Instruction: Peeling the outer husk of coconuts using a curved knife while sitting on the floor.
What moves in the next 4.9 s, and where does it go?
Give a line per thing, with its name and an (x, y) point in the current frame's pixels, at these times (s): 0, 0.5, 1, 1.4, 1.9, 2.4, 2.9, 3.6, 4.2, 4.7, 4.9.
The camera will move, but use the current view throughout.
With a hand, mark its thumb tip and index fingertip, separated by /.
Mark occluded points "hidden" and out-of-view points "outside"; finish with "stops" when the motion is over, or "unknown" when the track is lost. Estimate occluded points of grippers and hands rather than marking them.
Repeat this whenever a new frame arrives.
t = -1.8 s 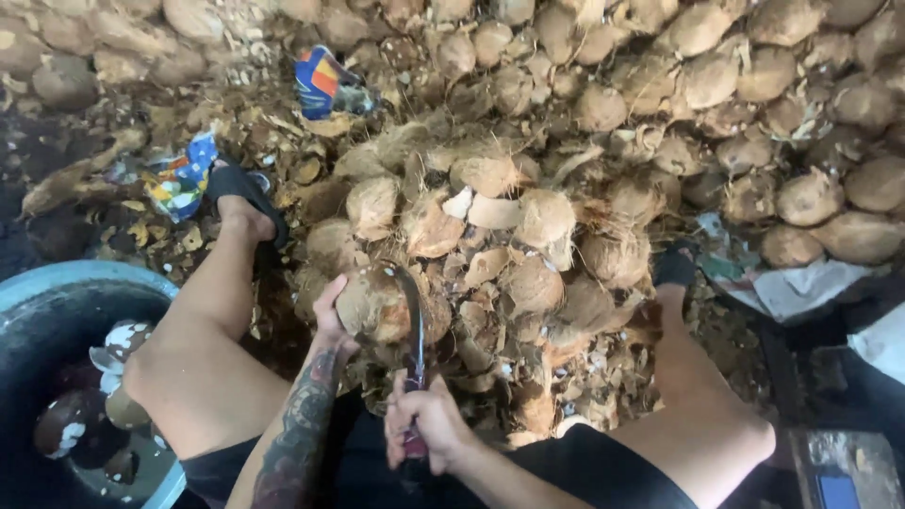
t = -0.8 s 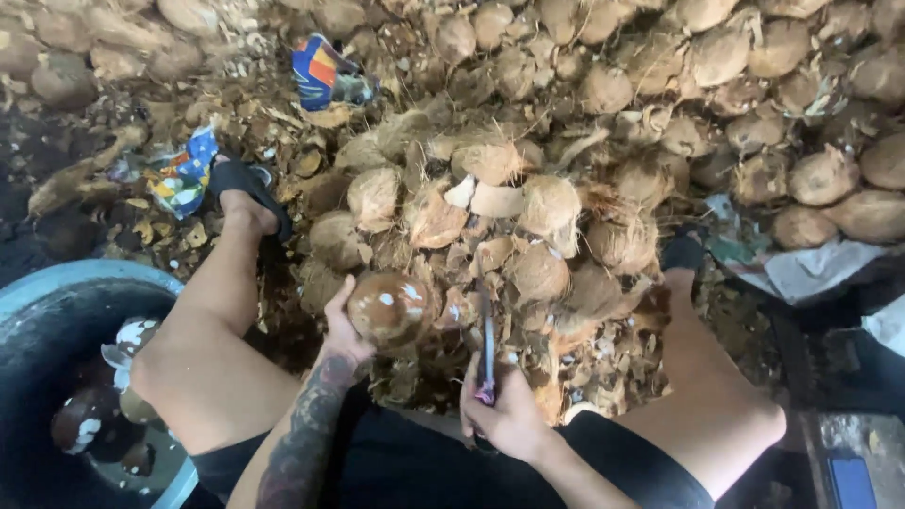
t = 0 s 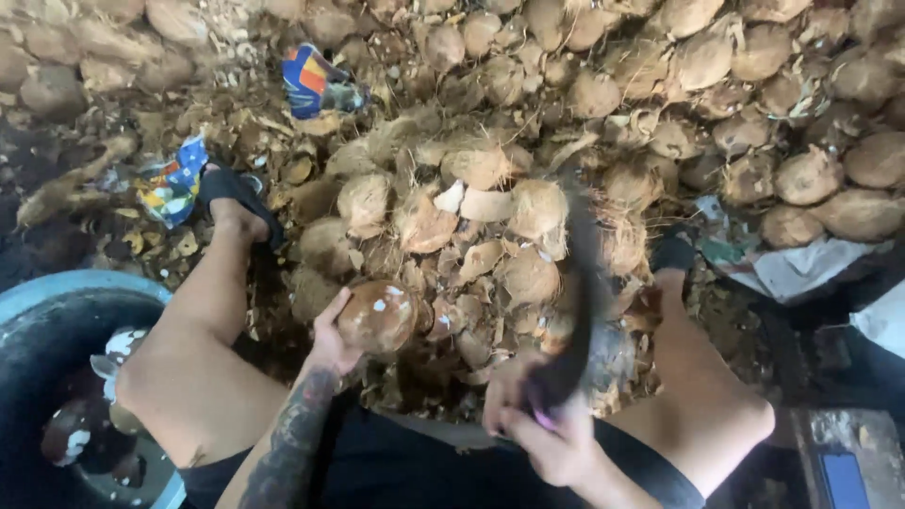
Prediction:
curved knife: (577, 318) (484, 352) (462, 359) (477, 377) (528, 433) (547, 328) (636, 491) (638, 491) (443, 325) (557, 361) (466, 402)
brown coconut with white patches: (378, 317) (390, 318) (392, 326) (386, 324) (385, 306) (436, 400) (397, 335) (383, 331) (379, 324) stops
left hand: (344, 295)/(372, 292) (351, 294)/(375, 288) (355, 296)/(388, 294) (346, 297)/(379, 293) (353, 305)/(373, 291) (422, 361)/(443, 359) (371, 306)/(401, 312) (348, 306)/(377, 306) (331, 299)/(368, 286) (324, 298)/(365, 290) (336, 306)/(369, 299)
right hand: (499, 419)/(505, 405) (459, 431)/(462, 427) (468, 428)/(465, 420) (479, 415)/(472, 415) (479, 411)/(475, 405) (497, 393)/(499, 378) (506, 436)/(520, 417) (532, 448)/(540, 439) (418, 385)/(422, 372) (484, 415)/(491, 399) (451, 414)/(448, 401)

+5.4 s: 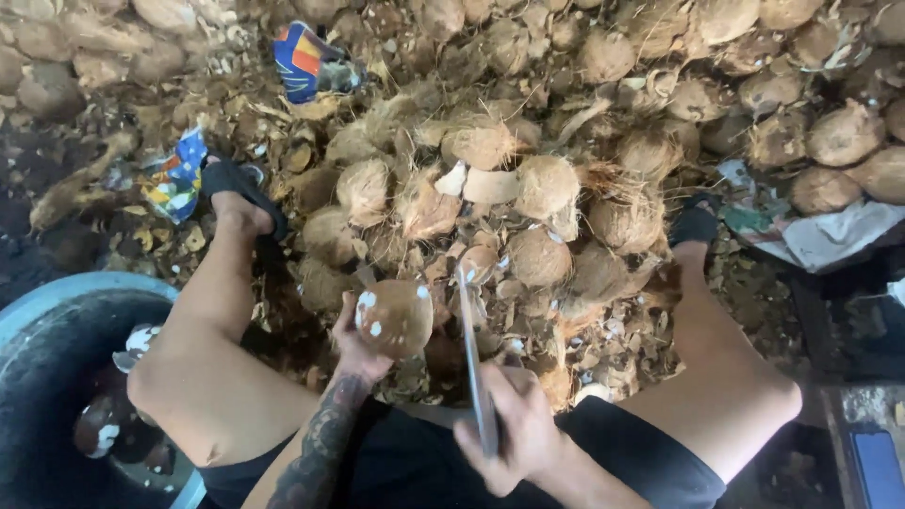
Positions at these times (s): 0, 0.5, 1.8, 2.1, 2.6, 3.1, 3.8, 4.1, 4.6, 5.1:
curved knife: (477, 375) (441, 395) (427, 364) (462, 324) (441, 365) (459, 321) (434, 316) (517, 268) (436, 328) (531, 267)
brown coconut with white patches: (393, 318) (390, 311) (416, 316) (414, 316) (417, 314) (417, 321) (431, 315) (446, 342) (434, 324) (421, 333)
left hand: (346, 293)/(395, 286) (349, 291)/(379, 294) (386, 284)/(409, 293) (381, 287)/(402, 292) (380, 289)/(404, 293) (380, 293)/(412, 294) (406, 287)/(423, 298) (437, 329)/(444, 296) (405, 302)/(422, 306) (346, 298)/(413, 270)
right hand: (464, 420)/(464, 399) (472, 408)/(457, 379) (436, 397)/(459, 376) (461, 356)/(475, 363) (444, 386)/(467, 368) (460, 366)/(468, 318) (432, 344)/(450, 286) (493, 288)/(508, 269) (442, 363)/(446, 304) (512, 281)/(523, 268)

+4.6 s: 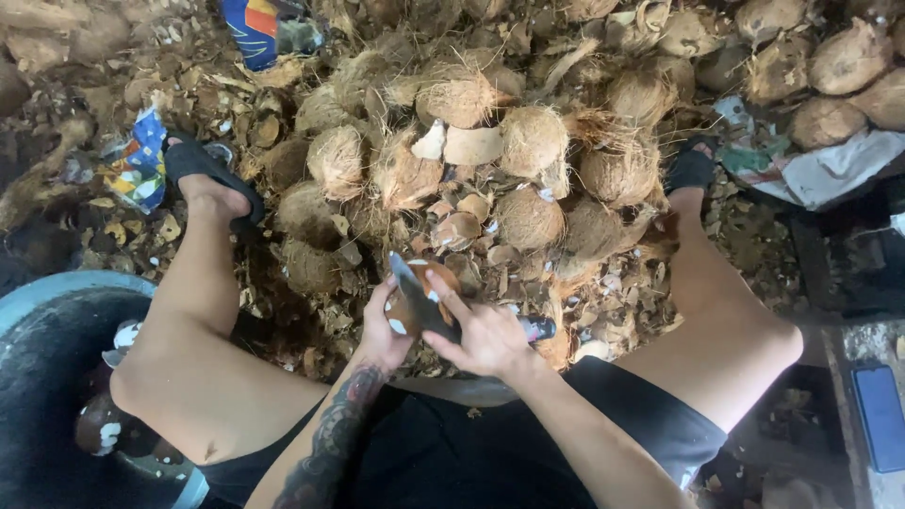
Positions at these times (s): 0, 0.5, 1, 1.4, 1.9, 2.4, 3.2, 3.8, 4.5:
curved knife: (420, 304) (517, 234) (413, 325) (451, 273) (420, 322) (419, 321) (432, 315) (427, 267) (509, 171)
brown coconut with white patches: (421, 298) (404, 311) (401, 302) (417, 327) (413, 315) (414, 315) (420, 317) (419, 307) (408, 312)
left hand: (388, 278)/(407, 281) (319, 282)/(390, 246) (383, 294)/(394, 260) (416, 340)/(428, 280) (395, 300)/(410, 270) (393, 287)/(414, 289) (401, 290)/(406, 280) (414, 283)/(413, 257) (407, 298)/(415, 264)
right hand: (427, 340)/(429, 278) (494, 252)/(507, 235) (421, 364)/(417, 296) (432, 283)/(445, 258) (433, 358)/(432, 291) (434, 362)/(442, 287) (444, 350)/(443, 287) (431, 292)/(442, 260) (505, 144)/(507, 141)

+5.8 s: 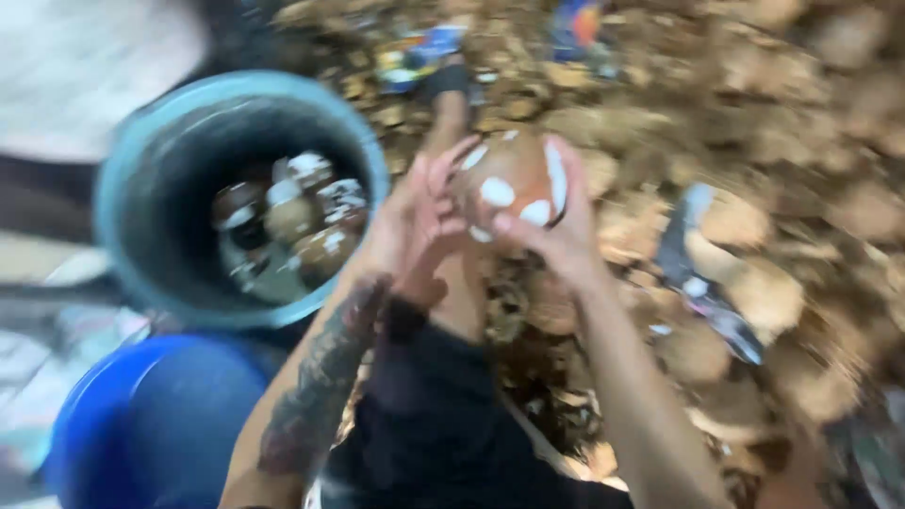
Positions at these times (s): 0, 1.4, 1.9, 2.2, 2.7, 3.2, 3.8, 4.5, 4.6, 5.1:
curved knife: (679, 262) (679, 262) (679, 262) (812, 321) outside outside (822, 385) outside outside outside
brown coconut with white patches: (509, 184) (288, 218) stops
hairy brown coconut: (575, 451) (575, 451) (575, 451) (575, 451) (548, 420) (559, 416) (548, 311) (492, 292) (487, 293) (489, 285)
left hand: (419, 160)/(469, 142) (247, 128)/(328, 143) (598, 317)/(581, 311) (607, 414)/(573, 393) (595, 432)/(566, 429) (594, 427)/(575, 408) (563, 294)/(561, 277) (491, 267)/(500, 273) (488, 271)/(501, 272) (479, 265)/(497, 265)
right hand: (480, 222)/(545, 144) (394, 167)/(398, 145) (673, 331)/(680, 294) (691, 334)/(712, 315) (826, 454)/(853, 443) (741, 449)/(754, 452) (607, 357)/(632, 355) outside (662, 462)/(687, 462) (668, 451)/(654, 438)

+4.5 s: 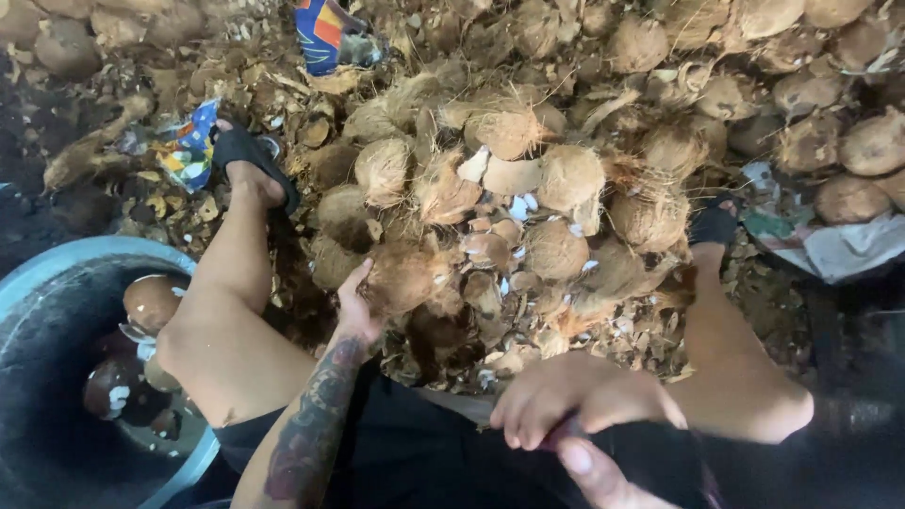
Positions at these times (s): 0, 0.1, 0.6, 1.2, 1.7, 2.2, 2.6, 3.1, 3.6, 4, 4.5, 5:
curved knife: (665, 460) (653, 466) (635, 454) (592, 454) (649, 479) (659, 485) (515, 312) (500, 139) (518, 147) stops
hairy brown coconut: (403, 277) (400, 280) (398, 272) (396, 267) (401, 267) (388, 266) (386, 266) (409, 291) (433, 332) (424, 306) (418, 275) (471, 268)
left hand: (360, 261)/(384, 259) (361, 265)/(384, 259) (351, 263)/(377, 253) (347, 266)/(368, 254) (349, 260)/(370, 248) (338, 257)/(356, 246) (350, 266)/(368, 255) (363, 258)/(402, 262) (423, 286)/(436, 303) (414, 267)/(435, 280) (392, 245)/(422, 241) (443, 217)/(470, 240)
right hand: (543, 436)/(569, 441) (513, 400)/(525, 392) (515, 385)/(501, 378) (492, 386)/(498, 382) (519, 400)/(525, 395) (534, 411)/(536, 407) (496, 356)/(502, 363) (492, 198)/(516, 186) (438, 290)/(427, 330) (549, 200)/(510, 243) (657, 136)/(678, 112) (474, 241)/(476, 266)

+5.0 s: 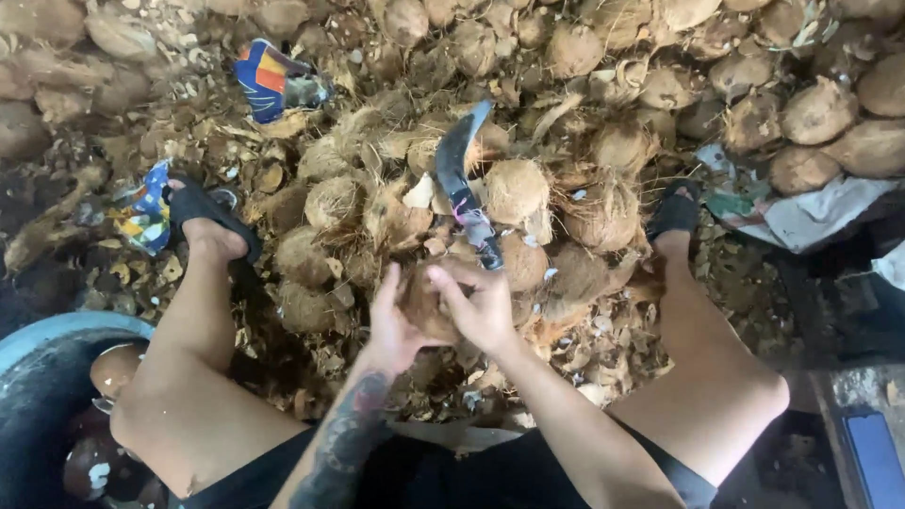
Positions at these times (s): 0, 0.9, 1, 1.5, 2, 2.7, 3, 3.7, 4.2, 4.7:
curved knife: (454, 173) (454, 173) (454, 173) (454, 173) (454, 173) (454, 173) (454, 173) (454, 173) (476, 192) outside
hairy brown coconut: (436, 300) (450, 362) (469, 343) (438, 315) (446, 338) (448, 330) (449, 327) (364, 304) (361, 323) (356, 325)
left hand: (396, 255)/(432, 271) (452, 337)/(466, 308) (452, 314)/(474, 284) (426, 295)/(413, 286) (424, 309)/(432, 306) (418, 300)/(431, 305) (423, 302)/(423, 313) (328, 298)/(357, 281) (322, 299)/(356, 296) (323, 315)/(349, 304)
right hand: (425, 278)/(431, 301) (501, 170)/(476, 254) (591, 133)/(536, 194) (465, 306)/(466, 275) (530, 277)/(536, 273) (451, 336)/(460, 319) (470, 297)/(473, 304) (546, 190)/(562, 173) (488, 241)/(496, 230) (452, 467)/(461, 457)

